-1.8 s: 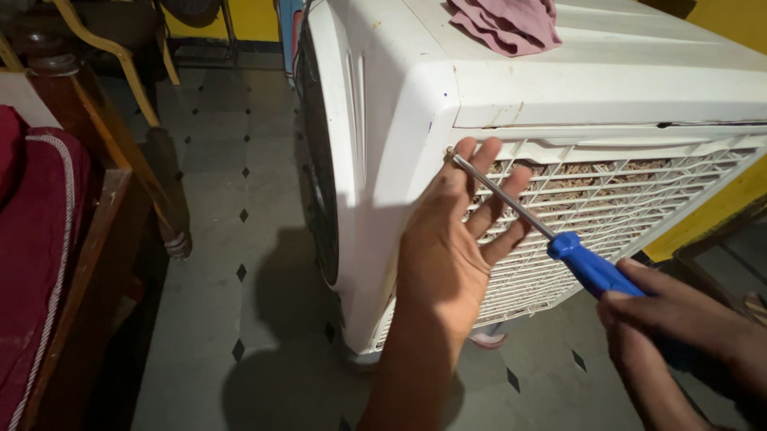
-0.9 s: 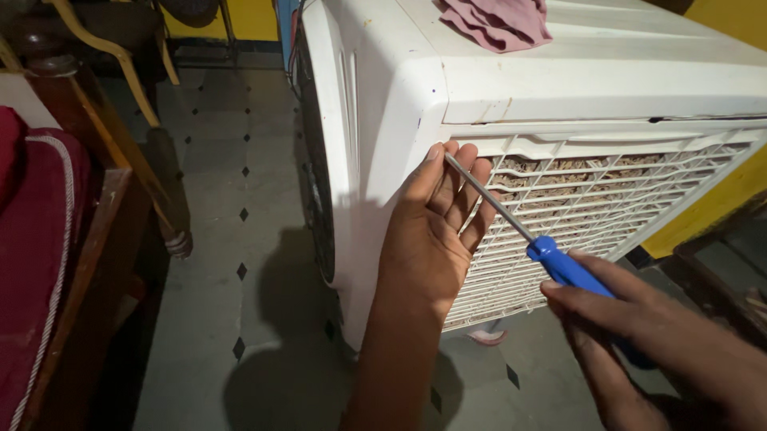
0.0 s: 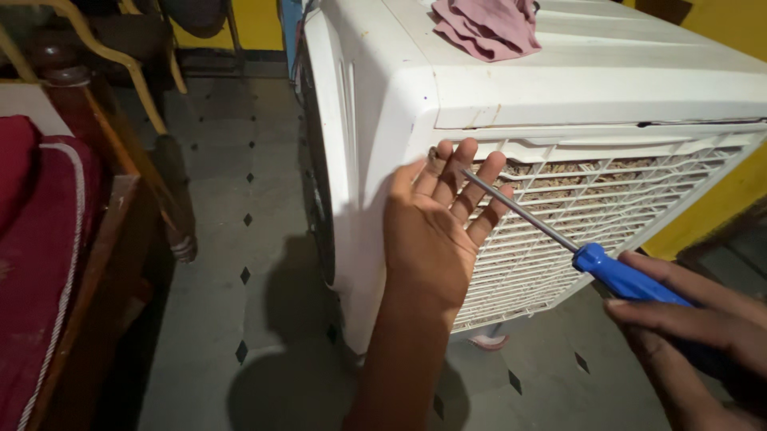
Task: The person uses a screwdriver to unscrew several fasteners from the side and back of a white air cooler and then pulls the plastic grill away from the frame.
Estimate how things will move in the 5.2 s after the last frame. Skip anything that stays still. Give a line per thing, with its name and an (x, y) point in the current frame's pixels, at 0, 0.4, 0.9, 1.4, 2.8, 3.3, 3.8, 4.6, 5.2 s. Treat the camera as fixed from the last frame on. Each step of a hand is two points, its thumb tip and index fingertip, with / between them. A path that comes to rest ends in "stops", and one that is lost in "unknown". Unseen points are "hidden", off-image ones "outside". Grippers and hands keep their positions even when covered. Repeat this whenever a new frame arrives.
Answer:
blue-handled screwdriver: (588, 257) (609, 276) (656, 275) outside outside outside outside outside outside
small metal screw: (433, 154) hidden hidden hidden hidden hidden hidden (607, 46) (607, 46)
left hand: (421, 159)/(448, 150) (432, 141)/(455, 139) (440, 149)/(457, 142) (501, 203)/(501, 174) outside (570, 29)/(558, 29) (585, 46)/(578, 37) (610, 44)/(582, 23) (671, 112)/(658, 77)
right hand: (625, 327)/(617, 310) (656, 349)/(643, 333) (712, 339)/(699, 321) outside (580, 24)/outside (603, 12)/outside (646, 1)/outside outside outside

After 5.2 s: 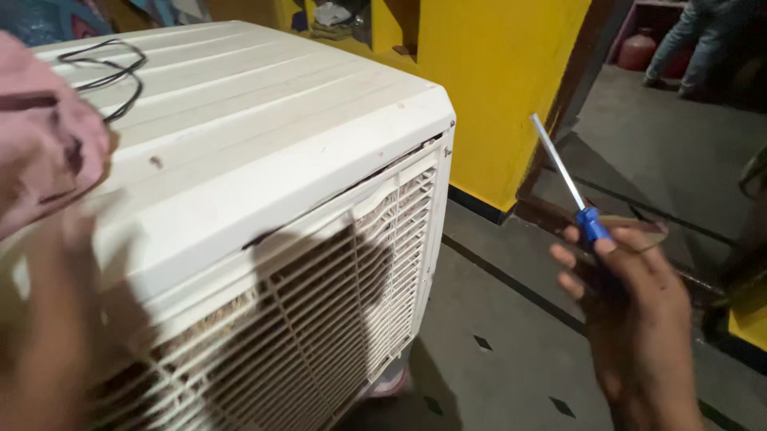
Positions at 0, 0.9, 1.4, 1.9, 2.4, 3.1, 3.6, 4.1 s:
blue-handled screwdriver: (588, 220) (529, 214) (528, 214) (526, 206) (526, 208) (528, 203) (524, 210) (518, 219)
small metal screw: (448, 152) (477, 144) (476, 142) (472, 142) (461, 147) (464, 146) (460, 149) (453, 152)
left hand: (224, 272)/(197, 209) (456, 157)/(462, 147) (452, 156)/(457, 143) (449, 158)/(457, 144) (455, 165)/(458, 153) (455, 170)/(463, 161) (440, 172)/(448, 161) (444, 167)/(453, 156)
right hand: (610, 243)/(599, 230) (545, 231)/(536, 206) (540, 232)/(535, 206) (538, 229)/(530, 198) (544, 232)/(543, 206) (552, 227)/(546, 209) (547, 240)/(550, 214) (541, 239)/(533, 222)

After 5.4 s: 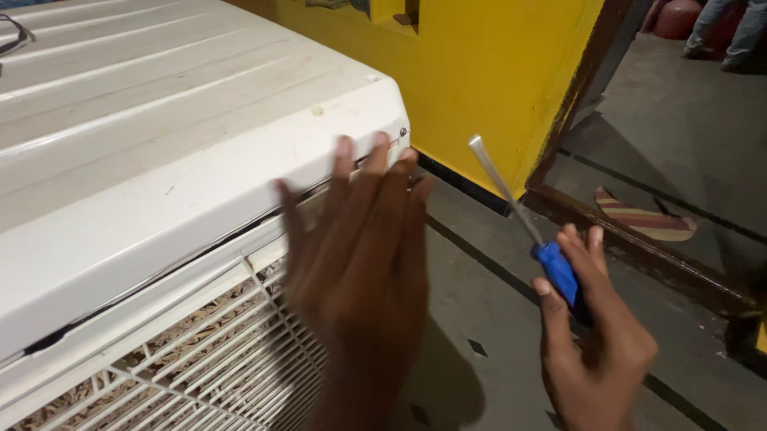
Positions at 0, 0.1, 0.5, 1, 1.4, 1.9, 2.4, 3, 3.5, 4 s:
blue-handled screwdriver: (545, 251) (548, 242) (379, 135) outside (237, 5) (332, 54) (346, 299) (300, 259) (312, 185) (299, 167)
white plastic grill panel: (222, 365) (222, 365) (222, 365) (222, 365) (222, 365) (222, 365) (150, 420) (160, 411) (176, 421) (181, 398)
left hand: (422, 185)/(408, 164) (402, 181)/(388, 164) (287, 172)/(277, 147) (156, 94)/(130, 94) (174, 102)/(145, 114) outside (1, 387)/outside (55, 383)/outside (53, 401)/outside outside
right hand: (543, 278)/(566, 230) (538, 266)/(564, 217) (390, 165)/(407, 103) (264, 21)/outside (261, 43)/(263, 9) (276, 49)/(293, 73) (285, 245)/(272, 205) (237, 214)/(242, 214) (275, 185)/(293, 216) (278, 165)/(294, 199)

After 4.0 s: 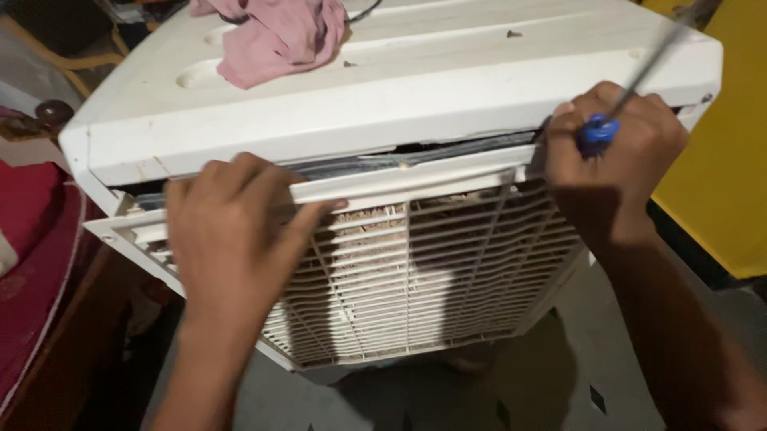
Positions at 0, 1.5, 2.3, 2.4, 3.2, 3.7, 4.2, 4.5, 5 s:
blue-handled screwdriver: (603, 127) (661, 151) (625, 386) (600, 393) outside (590, 393) (597, 357) (611, 363) (614, 361)
white plastic grill panel: (405, 273) (404, 292) (394, 249) stops
left hand: (340, 215)/(296, 195) (384, 238)/(331, 211) (428, 294)/(412, 284) (444, 320)/(429, 308) outside/(453, 422) (484, 365)/(474, 351) (543, 322)/(543, 309) (584, 312)/(585, 302) (593, 309)/(591, 303)
right hand: (582, 120)/(580, 154) (658, 125)/(658, 175) (604, 366)/(598, 384) (589, 387)/(580, 396) outside (586, 401)/(593, 396) (593, 366)/(606, 354) (603, 370)/(620, 356) (605, 369)/(626, 355)

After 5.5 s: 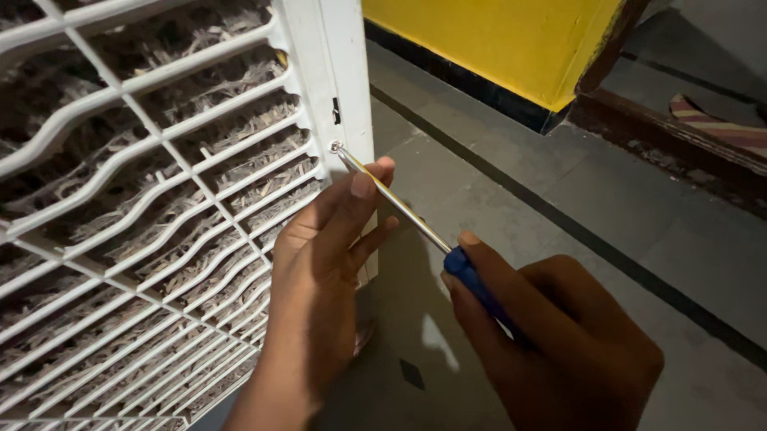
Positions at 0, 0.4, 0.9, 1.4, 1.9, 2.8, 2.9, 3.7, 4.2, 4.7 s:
blue-handled screwdriver: (457, 260) (462, 261) (453, 247) (465, 239) (452, 235) (436, 207) (459, 214) (446, 205) (459, 212) (444, 231)
small metal screw: (336, 147) (340, 150) (334, 141) (332, 140) (328, 147) (322, 134) (330, 142) (329, 137) (330, 146) (317, 152)
left hand: (359, 183)/(385, 181) (361, 183)/(389, 171) (352, 170)/(383, 170) (360, 162)/(389, 163) (342, 172)/(370, 154) (340, 151)/(386, 137) (346, 147)/(384, 135) (351, 157)/(382, 147) (360, 159)/(385, 134) (355, 134)/(393, 126)
right hand: (458, 293)/(473, 237) (460, 292)/(477, 237) (471, 281)/(471, 226) (475, 264)/(479, 236) (487, 314)/(448, 235) (493, 253)/(465, 186) (536, 255)/(449, 180) (529, 258)/(481, 190) (480, 272)/(468, 201) (546, 297)/(419, 212)

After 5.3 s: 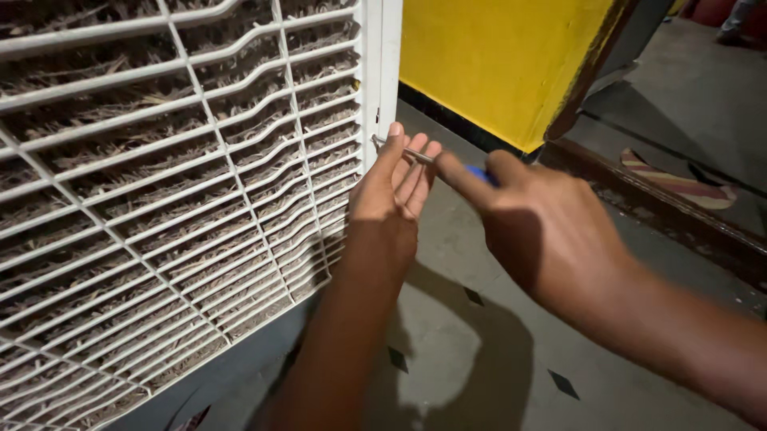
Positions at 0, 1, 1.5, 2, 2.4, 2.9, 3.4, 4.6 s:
blue-handled screwdriver: (455, 169) (452, 180) (440, 183) (435, 189) (435, 182) (437, 178) (433, 166) (433, 177)
left hand: (398, 138)/(409, 135) (402, 149)/(407, 147) (401, 146)/(407, 141) (400, 148)/(406, 141) (395, 143)/(405, 140) (388, 145)/(398, 137) (389, 130)/(399, 128) (386, 150)/(401, 136)
right hand: (492, 211)/(449, 154) (485, 225)/(446, 166) (454, 208)/(453, 202) (448, 244)/(441, 180) (450, 207)/(441, 171) (461, 222)/(455, 174) (468, 205)/(445, 152) (482, 229)/(430, 183)

